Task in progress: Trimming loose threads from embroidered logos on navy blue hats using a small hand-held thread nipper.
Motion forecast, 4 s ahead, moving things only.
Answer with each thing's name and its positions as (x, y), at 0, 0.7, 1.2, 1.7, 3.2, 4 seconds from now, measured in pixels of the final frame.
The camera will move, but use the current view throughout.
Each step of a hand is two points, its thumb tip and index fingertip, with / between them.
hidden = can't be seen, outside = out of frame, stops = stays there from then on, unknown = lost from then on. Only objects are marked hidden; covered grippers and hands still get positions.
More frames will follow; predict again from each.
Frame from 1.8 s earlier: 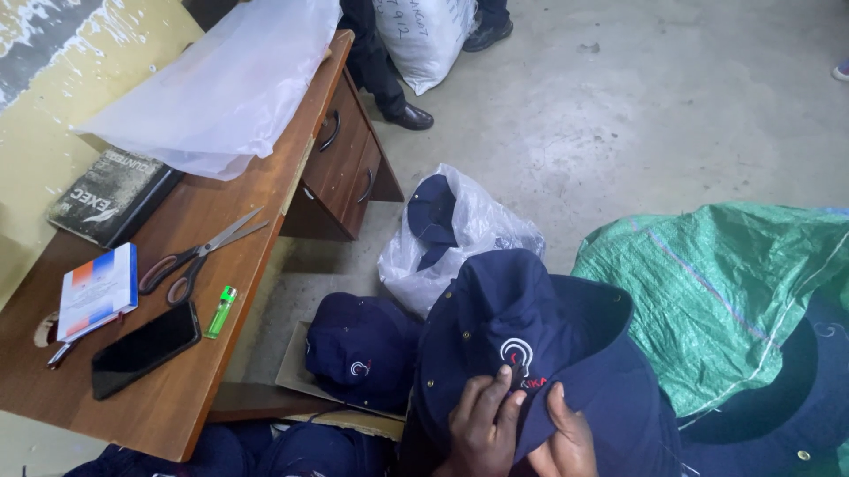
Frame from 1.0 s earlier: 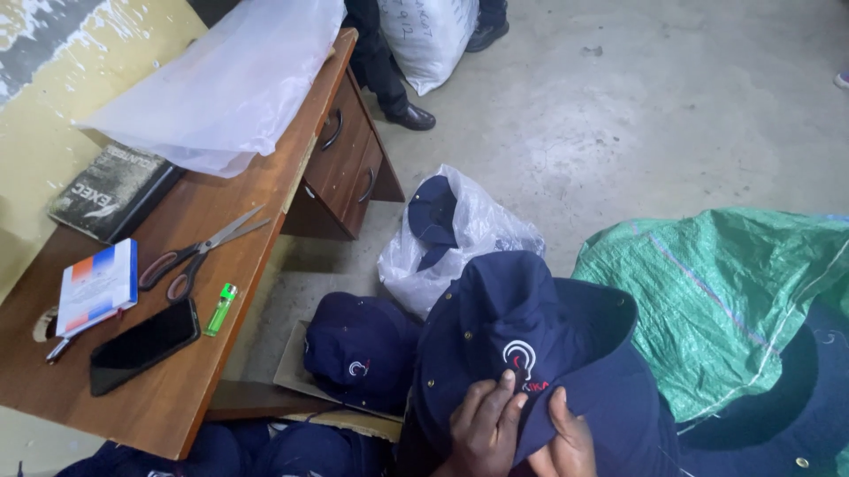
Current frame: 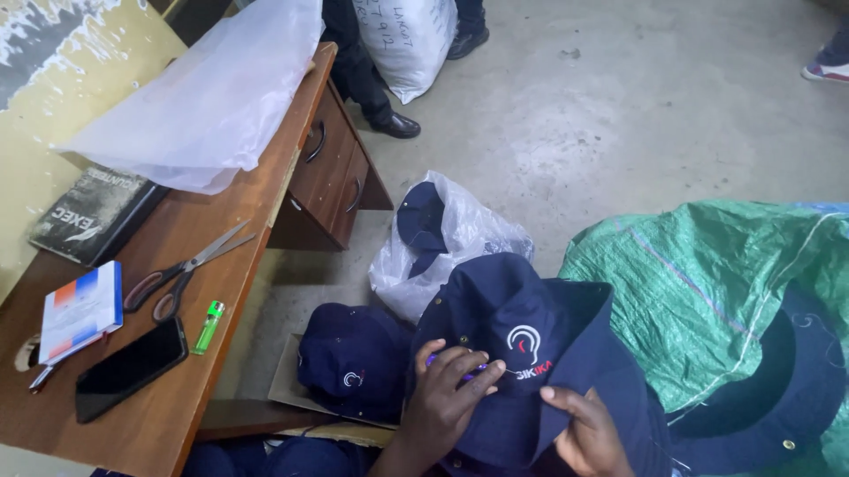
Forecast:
navy bucket hat with embroidered logos: (528, 355) (508, 345) (492, 340) (522, 350) (526, 356) (522, 358)
small purple thread nipper: (464, 367) (480, 372) (408, 367) (425, 345) (492, 388) (495, 377)
left hand: (491, 382)/(502, 367) (502, 380)/(484, 333) (447, 361)/(450, 354) (413, 348)/(437, 340) (502, 391)/(493, 358) (504, 387)/(490, 364)
right hand: (539, 390)/(533, 359) (526, 415)/(520, 389) (570, 382)/(486, 382) unknown

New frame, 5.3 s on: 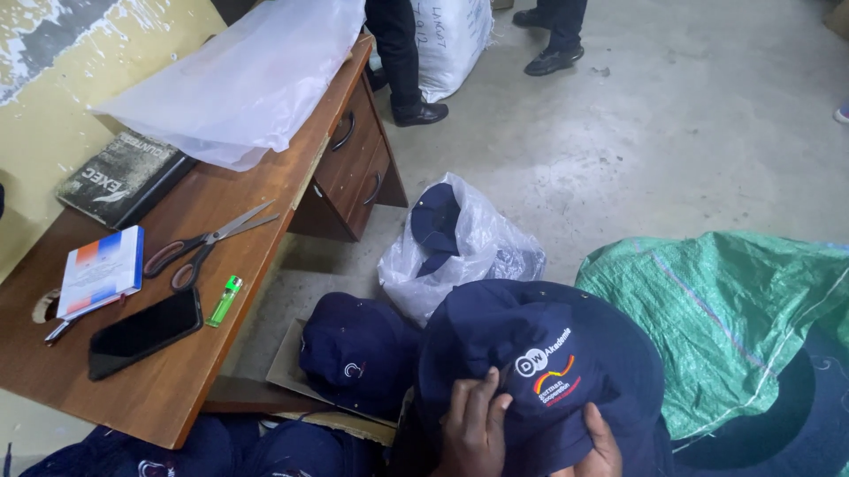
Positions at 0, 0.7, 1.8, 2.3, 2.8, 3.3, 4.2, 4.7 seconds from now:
small purple thread nipper: (501, 388) (512, 392) (493, 371) (496, 376) (497, 376) (491, 373) (495, 397) (501, 408)
left hand: (504, 395)/(495, 371) (512, 394)/(505, 377) (500, 385)/(518, 373) (496, 378)/(509, 366) (506, 383)/(520, 371) (500, 382)/(508, 362) (508, 403)/(511, 379) (511, 409)/(513, 381)
right hand: (592, 405)/(538, 383) (594, 403)/(543, 381) (571, 413)/(548, 388) (576, 409)/(555, 377) (574, 413)/(546, 377) (573, 411)/(553, 380) (556, 427)/(568, 401) (556, 442)/(569, 416)

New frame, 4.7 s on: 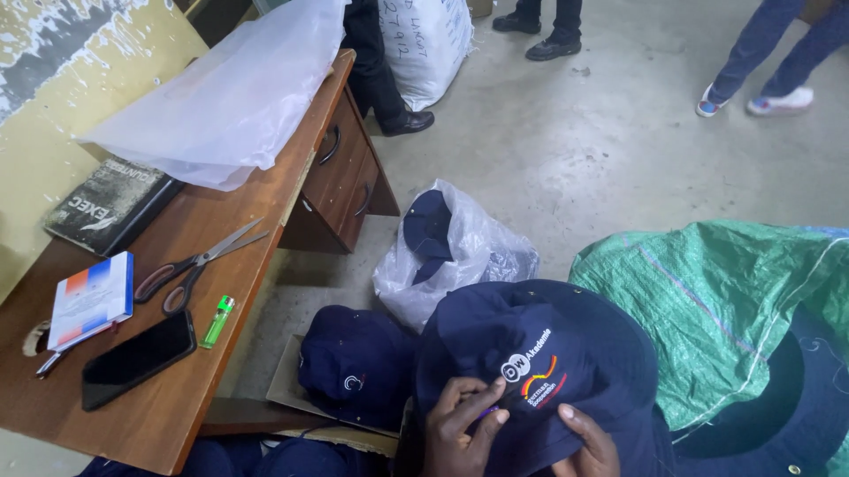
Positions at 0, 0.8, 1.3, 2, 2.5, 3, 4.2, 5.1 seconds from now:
small purple thread nipper: (492, 408) (489, 398) (489, 396) (486, 388) (483, 391) (497, 395) (500, 392) (504, 400)
left hand: (503, 409)/(502, 381) (504, 404)/(501, 382) (503, 401)/(502, 377) (496, 393)/(494, 376) (496, 396)/(496, 377) (500, 398)/(495, 380) stops
right hand: (551, 439)/(563, 412) (540, 446)/(560, 415) (557, 412)/(535, 387) (560, 416)/(517, 381) (559, 415)/(521, 384) (561, 417)/(514, 383) (557, 418)/(523, 386) (561, 416)/(523, 378)

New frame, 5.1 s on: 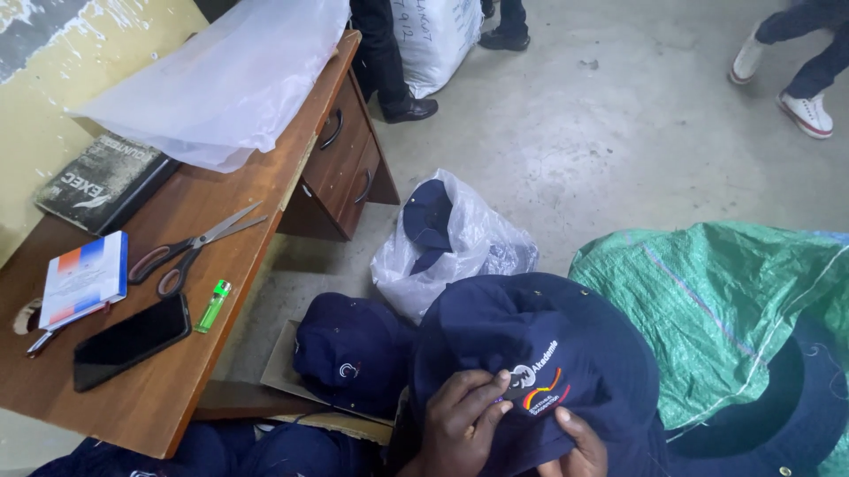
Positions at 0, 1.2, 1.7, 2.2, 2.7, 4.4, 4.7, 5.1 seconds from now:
small purple thread nipper: (505, 395) (498, 385) (503, 386) (503, 386) (502, 386) (488, 363) stops
left hand: (507, 397)/(506, 376) (503, 391)/(505, 373) (506, 396)/(508, 374) (504, 393)/(504, 377) (497, 387)/(505, 372) (485, 371)/(504, 362) (482, 370)/(506, 362) (493, 368)/(507, 364)
right hand: (561, 412)/(524, 373) (557, 413)/(529, 379) (556, 414)/(529, 379) (552, 413)/(527, 378) (547, 410)/(538, 374) (537, 411)/(534, 369) (536, 407)/(538, 363) (520, 401)/(528, 359)

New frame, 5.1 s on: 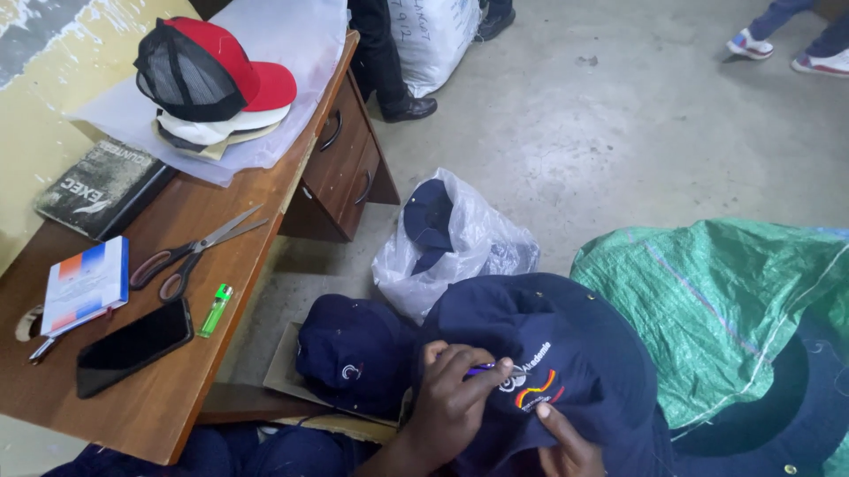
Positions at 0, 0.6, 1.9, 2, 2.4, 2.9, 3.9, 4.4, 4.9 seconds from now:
small purple thread nipper: (490, 370) (494, 384) (499, 381) (498, 382) (498, 384) (503, 397) (520, 396) (513, 382) (514, 382)
left hand: (496, 372)/(511, 368) (505, 388)/(510, 376) (505, 390)/(515, 376) (505, 388)/(518, 375) (508, 389)/(519, 377) (509, 398)/(508, 373) (518, 400)/(512, 378) (508, 394)/(506, 378) (507, 391)/(508, 373)
right hand: (524, 404)/(531, 362) (533, 424)/(537, 400) unknown

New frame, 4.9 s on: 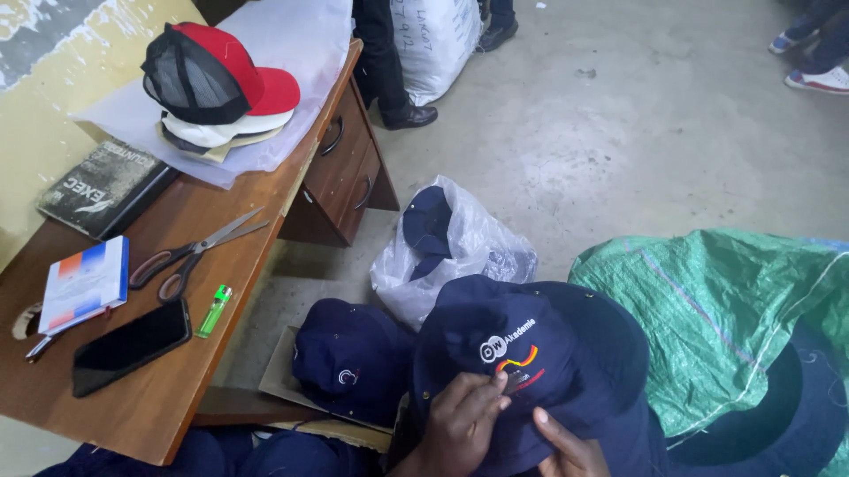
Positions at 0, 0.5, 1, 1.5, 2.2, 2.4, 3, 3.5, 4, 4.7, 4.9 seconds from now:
small purple thread nipper: (509, 384) (495, 384) (481, 383) (496, 395) (493, 392) (496, 392) (499, 391) (500, 397) (499, 396) stops
left hand: (502, 393)/(504, 375) (476, 402)/(499, 380) (493, 387)/(486, 340) (493, 401)/(496, 367) (489, 398)/(493, 363) (492, 398)/(493, 362) (494, 398)/(495, 362) (498, 403)/(498, 370) (494, 396)/(498, 368) (496, 399)/(492, 373) (493, 399)/(491, 373)
right hand: (538, 413)/(527, 380) (552, 440)/(557, 408) (566, 407)/(536, 389) (562, 407)/(524, 385) (565, 405)/(561, 382) (567, 403)/(564, 378) (554, 420)/(564, 402) (546, 428)/(560, 403) (545, 429)/(562, 401) (563, 399)/(534, 386) (559, 402)/(544, 389)

